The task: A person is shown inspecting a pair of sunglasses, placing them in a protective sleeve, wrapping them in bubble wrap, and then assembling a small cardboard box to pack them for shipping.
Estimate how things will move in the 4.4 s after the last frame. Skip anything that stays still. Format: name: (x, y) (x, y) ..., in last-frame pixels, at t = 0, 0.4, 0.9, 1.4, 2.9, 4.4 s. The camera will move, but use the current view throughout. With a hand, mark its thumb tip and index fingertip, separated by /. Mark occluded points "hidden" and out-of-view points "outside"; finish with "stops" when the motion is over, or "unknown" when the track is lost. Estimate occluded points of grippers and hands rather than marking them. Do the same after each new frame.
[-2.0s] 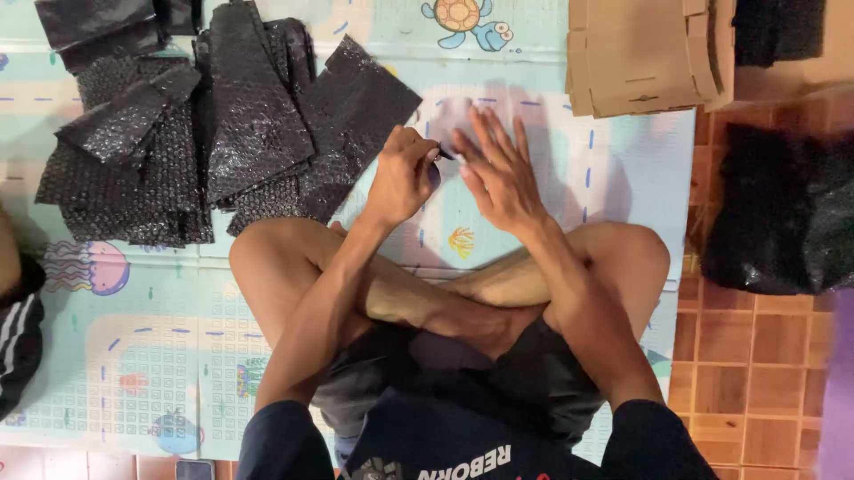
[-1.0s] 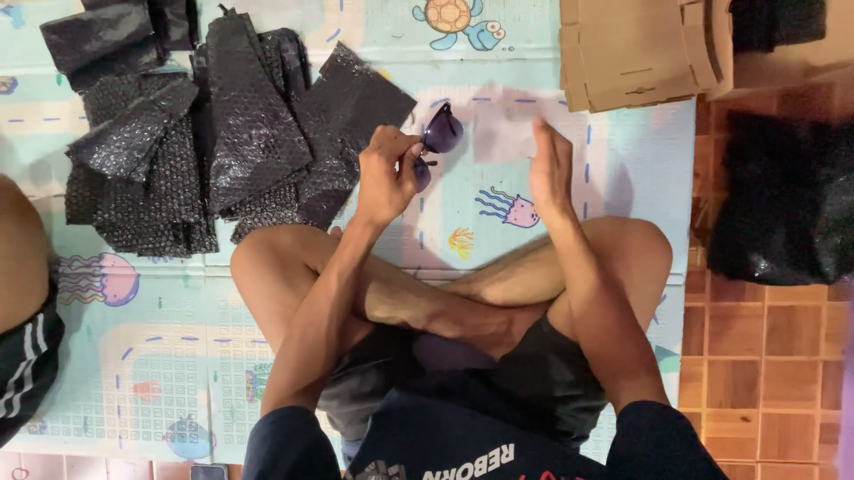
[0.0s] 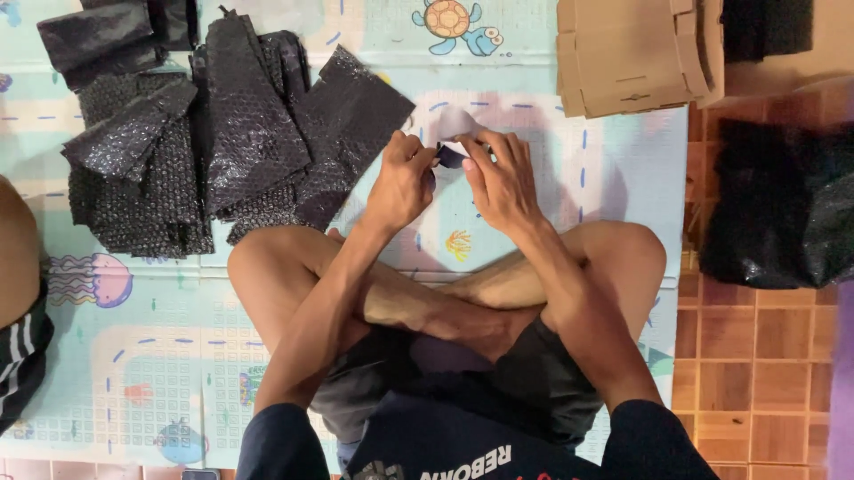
dark sunglasses: (444, 157) (437, 148) (431, 138) (430, 142) (441, 150) (445, 152)
pale cleaning cloth: (455, 129) (440, 143) (456, 144) (441, 132) (502, 150) (489, 158)
left hand: (433, 157)/(432, 167) (427, 158)/(428, 166) (418, 146)/(421, 151) (420, 148)/(427, 157) (430, 149)/(431, 154) (435, 155)/(435, 161)
right hand: (467, 161)/(459, 143) (450, 176)/(448, 165) (462, 164)/(463, 171) (441, 181)/(428, 149) (528, 129)/(511, 128) (530, 121)/(476, 135)

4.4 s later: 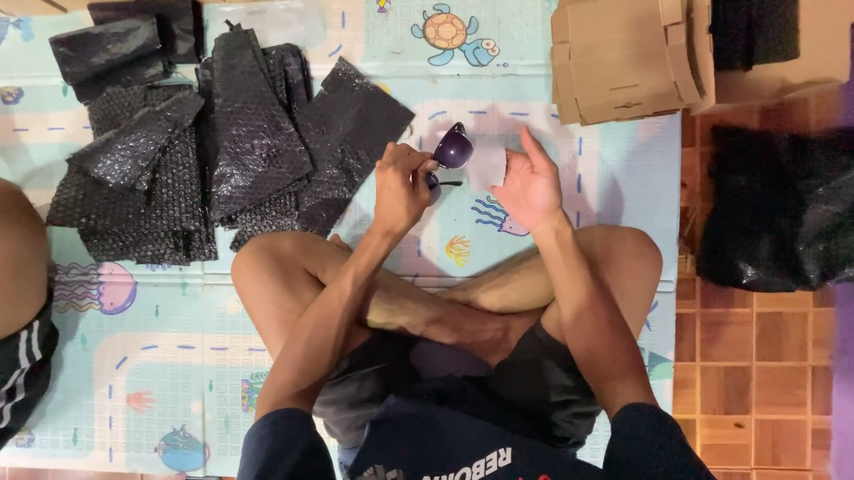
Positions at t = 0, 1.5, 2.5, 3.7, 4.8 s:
dark sunglasses: (444, 157) (442, 162) (440, 156) (434, 151) (426, 174)
pale cleaning cloth: (487, 163) (468, 173) (459, 166) (493, 118) (448, 134)
right hand: (526, 126)/(474, 140) (497, 143)/(456, 158) (509, 138)/(452, 151) (486, 155)/(484, 122) (461, 174)/(441, 138)

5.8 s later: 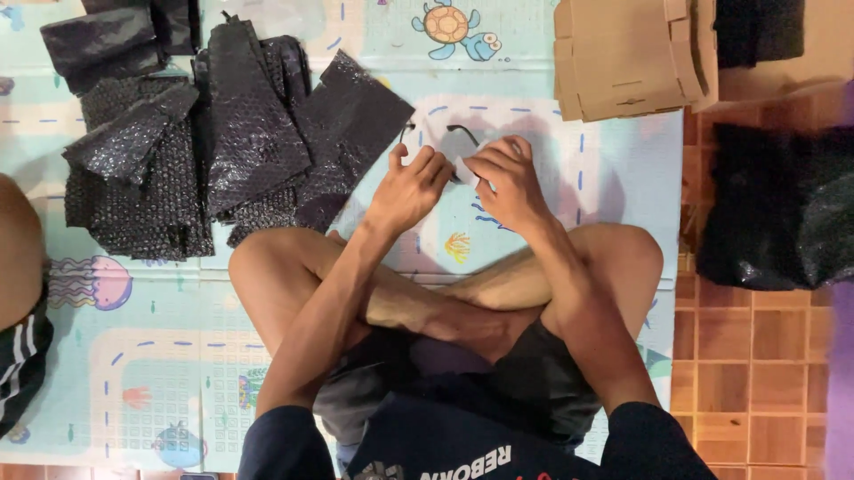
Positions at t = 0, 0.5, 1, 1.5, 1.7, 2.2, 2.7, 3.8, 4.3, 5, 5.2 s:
dark sunglasses: (447, 157) (499, 115) (509, 131) (475, 152) (463, 160) (406, 149) (410, 144) (416, 136) (454, 135) (431, 127) (433, 122)
pale cleaning cloth: (470, 167) (498, 150) (476, 154) (443, 165) (430, 164) (370, 131) (374, 132) (410, 146) (435, 146) (435, 150) (446, 161)
left hand: (436, 167)/(443, 174) (453, 166)/(448, 148) (478, 190)/(477, 173) (433, 165)/(438, 169) (420, 168)/(429, 166) (366, 130)/(373, 125) (369, 127)/(375, 116) (417, 147)/(413, 147) (441, 144)/(441, 144) (439, 151)/(434, 153) (454, 163)/(448, 160)
right hand: (478, 171)/(465, 165) (493, 149)/(490, 134) (475, 158)/(487, 128) (442, 173)/(449, 152) (437, 178)/(445, 163) (442, 185)/(438, 180) (450, 175)/(439, 179) (446, 173)/(441, 175) (455, 185)/(442, 186) (455, 169)/(450, 175) (463, 165)/(458, 170)

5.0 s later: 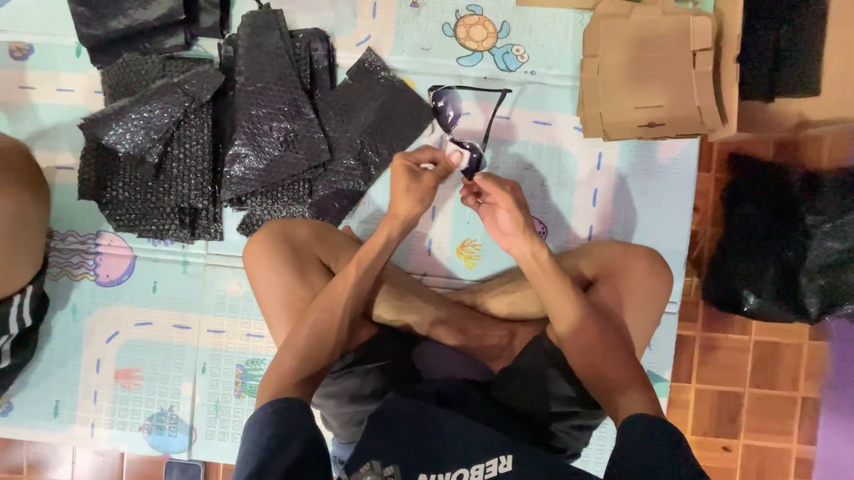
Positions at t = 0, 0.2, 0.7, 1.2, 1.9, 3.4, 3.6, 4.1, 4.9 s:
dark sunglasses: (456, 133) (459, 129) (488, 118) (484, 149) (477, 171) (479, 164) (473, 156) (483, 157) (481, 168)
pale cleaning cloth: (456, 156) (466, 167) (417, 149) (437, 233) stops
left hand: (463, 158)/(458, 159) (476, 171)/(471, 168) (422, 140)/(431, 130) (436, 127)/(435, 97) (466, 163)/(466, 159) (471, 184)/(464, 177) (462, 174)/(462, 159) (448, 171)/(459, 160) (449, 147)/(452, 137)
right hand: (476, 177)/(471, 182) (484, 173)/(479, 177) (511, 162)/(510, 155) (529, 151)/(526, 139) (511, 159)/(510, 145) (486, 182)/(488, 180) (488, 169)/(488, 176) (492, 174)/(491, 170) (534, 152)/(521, 154)

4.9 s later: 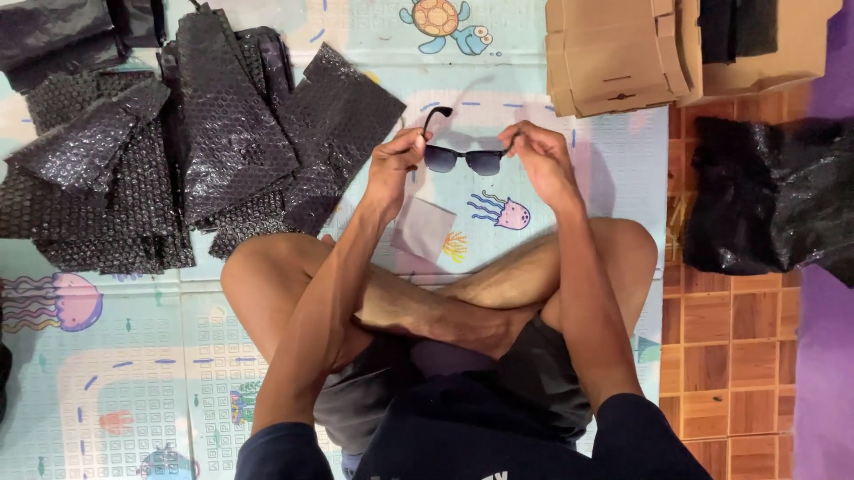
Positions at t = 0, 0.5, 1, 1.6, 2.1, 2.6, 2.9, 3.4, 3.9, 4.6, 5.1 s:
dark sunglasses: (462, 157) (458, 162) (449, 169) (461, 142) (470, 137) (464, 139) (470, 141) (470, 141) (470, 141) (470, 146) (464, 144)
clear plastic sleeve: hidden hidden hidden hidden outside outside (358, 115) (438, 173) (442, 173) (423, 143) (424, 131)
left hand: (427, 140)/(429, 130) (437, 155)/(441, 145) (430, 170)/(434, 164) (406, 127)/(404, 107) (296, 15)/outside outside (406, 130)/(400, 136) (450, 191)/(438, 146) (437, 167)/(438, 170) (433, 152)/(420, 146) (421, 137)/(425, 136)
right hand: (515, 137)/(502, 140) (469, 173)/(463, 147) (465, 169)/(461, 161) (477, 150)/(471, 153) (491, 154)/(488, 164) (482, 136)/(474, 135) (464, 141)/(441, 144) (445, 188)/(442, 164) (457, 174)/(451, 180) (485, 156)/(499, 132) (489, 157)/(496, 124)

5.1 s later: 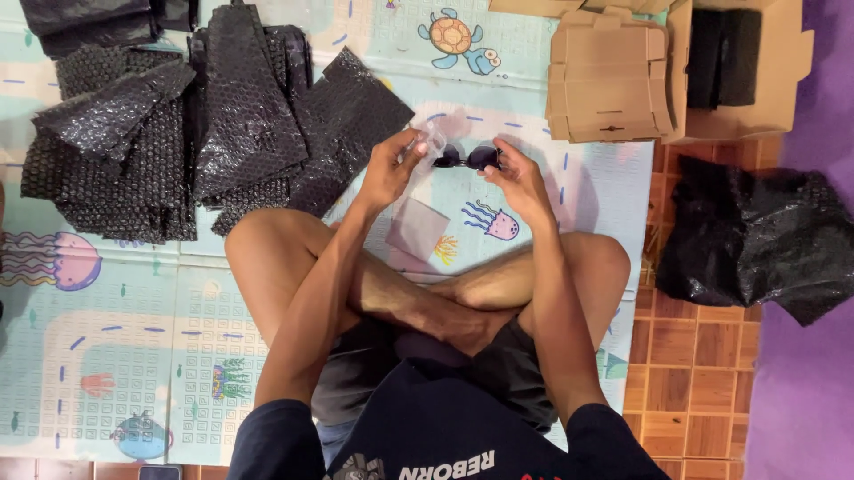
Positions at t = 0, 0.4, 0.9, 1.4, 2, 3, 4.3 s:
dark sunglasses: (466, 156) (490, 131) (472, 147) (467, 150) (463, 155) (479, 151) (487, 140)
clear plastic sleeve: (431, 140) (421, 141) (422, 140) (427, 148) (417, 147) (423, 156) (424, 143)
left hand: (428, 145)/(431, 144) (421, 145)/(416, 141) (422, 145)/(417, 136) (436, 163)/(425, 138) (415, 132)/(417, 135) (440, 177)/(432, 147) (445, 163)/(439, 158)
right hand: (488, 171)/(497, 141) (514, 153)/(528, 122) (497, 164)/(504, 130) (494, 166)/(501, 130) (492, 170)/(496, 134) (514, 153)/(512, 134) (495, 161)/(522, 143)

